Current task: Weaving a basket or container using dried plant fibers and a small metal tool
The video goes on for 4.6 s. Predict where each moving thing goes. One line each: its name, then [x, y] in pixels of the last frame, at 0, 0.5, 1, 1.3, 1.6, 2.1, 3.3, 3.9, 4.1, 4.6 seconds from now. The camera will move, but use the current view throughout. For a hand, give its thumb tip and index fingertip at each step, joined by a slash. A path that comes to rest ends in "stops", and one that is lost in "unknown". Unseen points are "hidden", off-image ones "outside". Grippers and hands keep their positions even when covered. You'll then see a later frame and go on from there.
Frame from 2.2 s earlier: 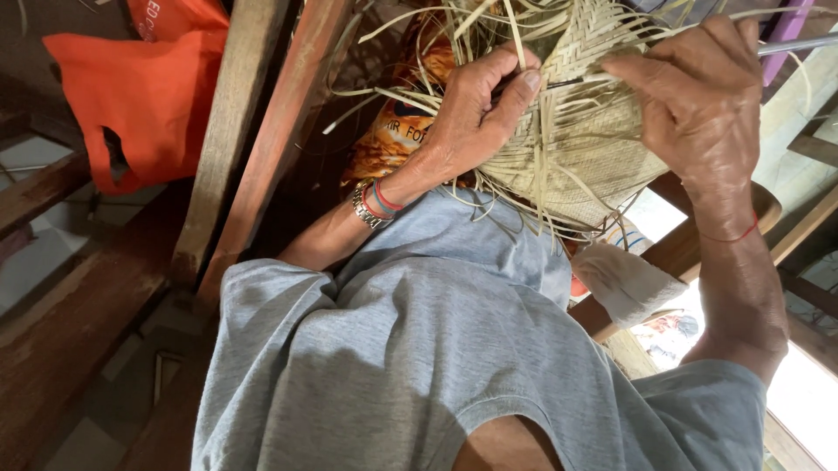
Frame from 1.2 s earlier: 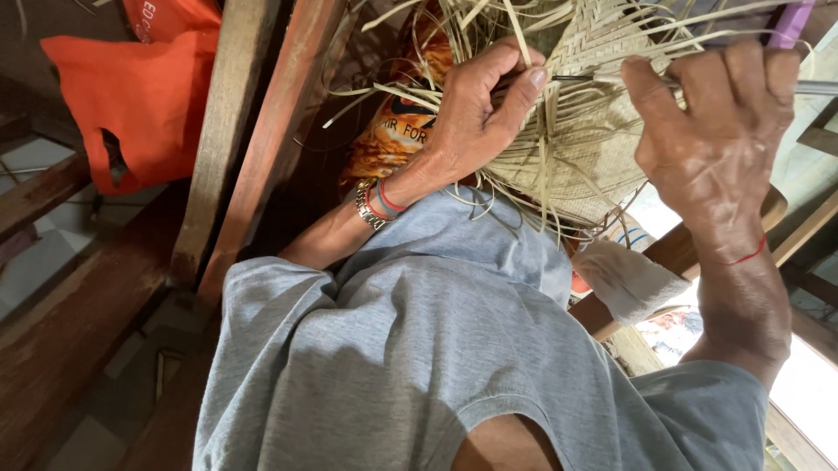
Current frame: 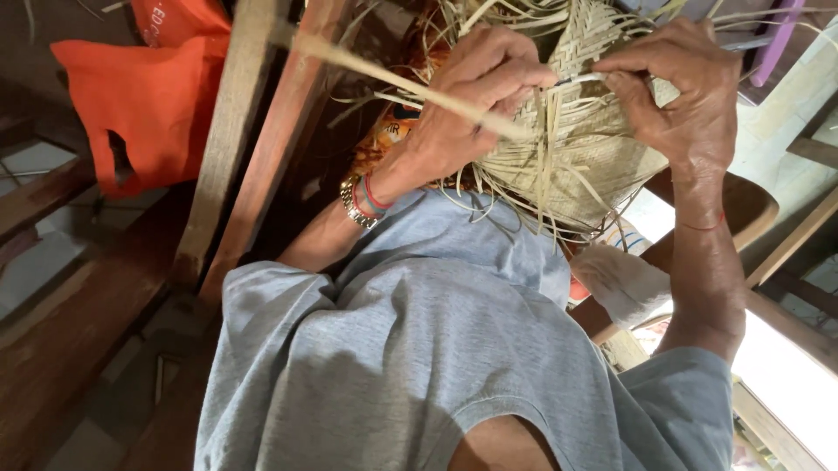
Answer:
woven straw basket: [583, 124] [583, 121] [580, 121] [582, 123] [581, 122] [580, 123] [566, 117] [561, 118] [564, 116] [570, 119]
thin metal weaving tool: [661, 63] [661, 63] [669, 60] [666, 62] [660, 65] [657, 66] [639, 64] stops
left hand: [531, 82]/[549, 79] [533, 79]/[545, 81] [542, 85]/[542, 81] [541, 86]/[537, 82] [542, 85]/[539, 80] [535, 88]/[545, 85] [359, 69]/[374, 81] [282, 99]/[345, 105] [467, 83]/[492, 86] [537, 74]/[532, 86]

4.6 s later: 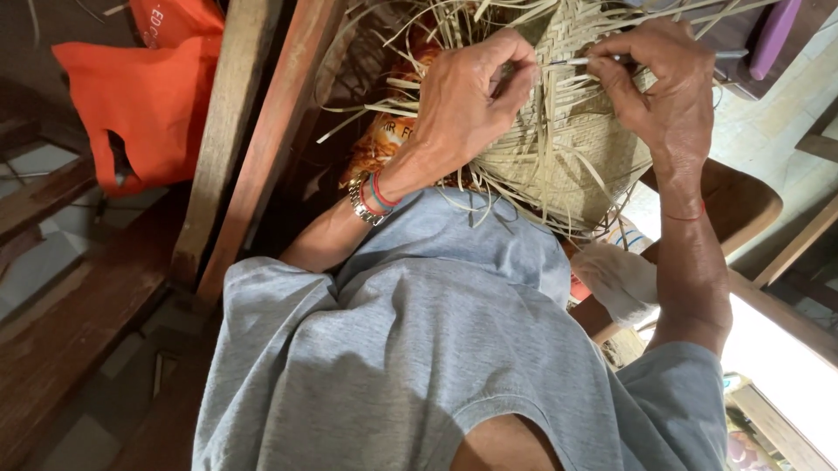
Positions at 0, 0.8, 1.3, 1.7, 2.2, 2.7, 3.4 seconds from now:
thin metal weaving tool: [636, 59] [632, 68] [633, 67] [633, 70] [632, 72] [632, 73] [638, 76]
left hand: [532, 69]/[526, 81] [515, 78]/[516, 82] [522, 71]/[515, 82] [529, 68]/[521, 79] [528, 73]/[520, 84] [536, 68]/[527, 78] [559, 72]/[544, 76]
right hand: [585, 53]/[591, 57] [585, 60]/[592, 64] [591, 59]/[593, 60] [590, 59]/[595, 62] [587, 62]/[597, 66] [586, 58]/[593, 65] [599, 68]/[592, 68]

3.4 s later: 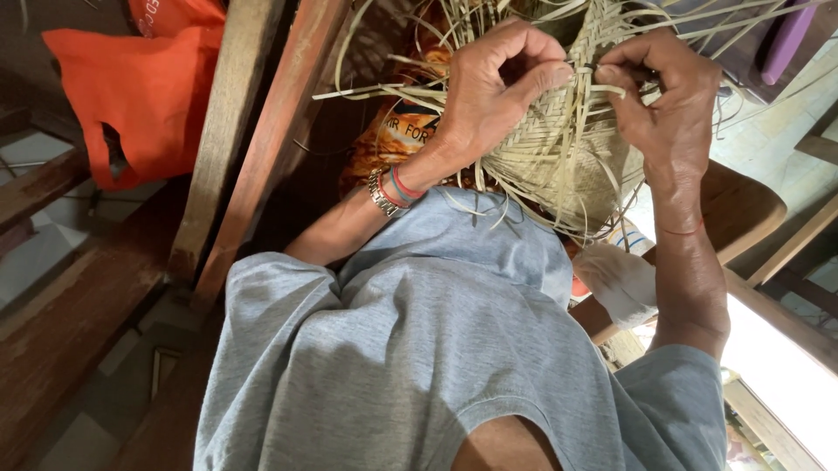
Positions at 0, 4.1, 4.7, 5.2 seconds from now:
woven straw basket: [576, 120] [594, 129] [604, 132] [594, 131]
thin metal weaving tool: [648, 75] hidden [660, 145] [669, 156]
left hand: [570, 69]/[555, 73] [542, 107]/[528, 130] [552, 100]/[528, 127] [555, 100]/[526, 127]
right hand: [609, 65]/[602, 66] [728, 89]/[708, 74] [609, 119]/[612, 120] [610, 121]/[606, 122]

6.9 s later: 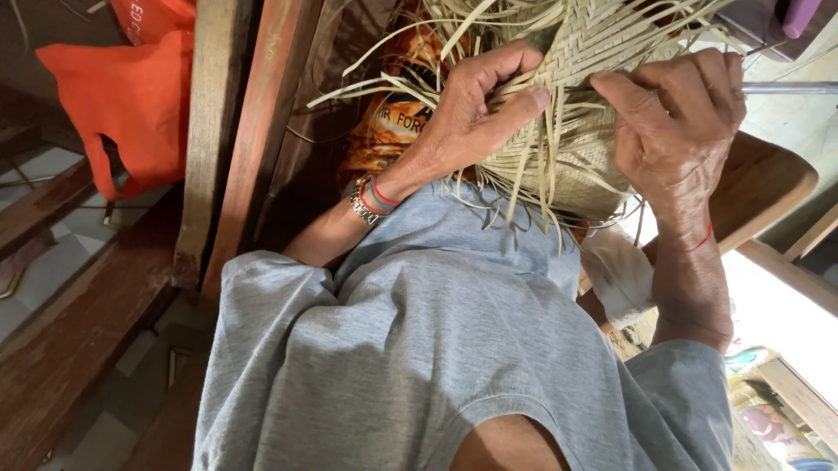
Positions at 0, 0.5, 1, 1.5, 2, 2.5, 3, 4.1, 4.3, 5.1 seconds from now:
thin metal weaving tool: [720, 88] [717, 86] [719, 85] [723, 84] [723, 78] [716, 35] [713, 48] [708, 70] [703, 69] [701, 65]
left hand: [546, 86]/[520, 102] [545, 85]/[541, 97] [551, 86]/[535, 99] [551, 87]/[526, 102] [547, 79]/[525, 98] [542, 78]/[509, 100] [538, 76]/[509, 106] [529, 82]/[502, 111] [529, 82]/[504, 108] [536, 94]/[514, 119]
right hand: [622, 71]/[597, 74] [633, 69]/[597, 72] [623, 64]/[615, 64] [654, 69]/[617, 67] [639, 57]/[607, 53] [611, 72]/[573, 71] [595, 71]/[570, 72] [584, 75]/[571, 75] [591, 74]/[566, 80] [602, 93]/[579, 87]

